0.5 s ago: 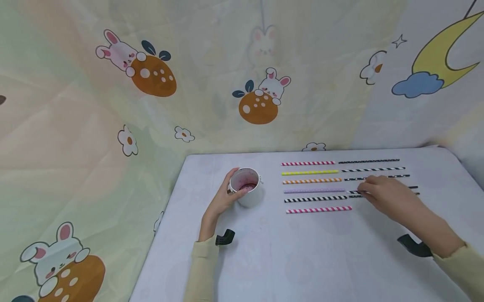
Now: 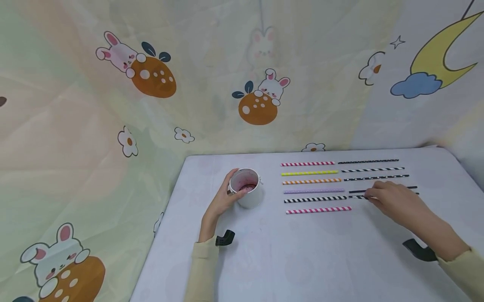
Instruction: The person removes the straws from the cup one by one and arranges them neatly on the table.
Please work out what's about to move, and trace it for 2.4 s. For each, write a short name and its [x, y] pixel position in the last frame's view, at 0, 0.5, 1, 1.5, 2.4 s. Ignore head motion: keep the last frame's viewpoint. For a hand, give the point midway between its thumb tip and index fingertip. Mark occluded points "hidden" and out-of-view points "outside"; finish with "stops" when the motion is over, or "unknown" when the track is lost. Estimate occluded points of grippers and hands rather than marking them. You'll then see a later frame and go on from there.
white straw with thin black stripes: [388, 196] [391, 202] [391, 206] stops
right hand: [372, 203] [376, 209] [378, 210] [378, 210] [380, 201]

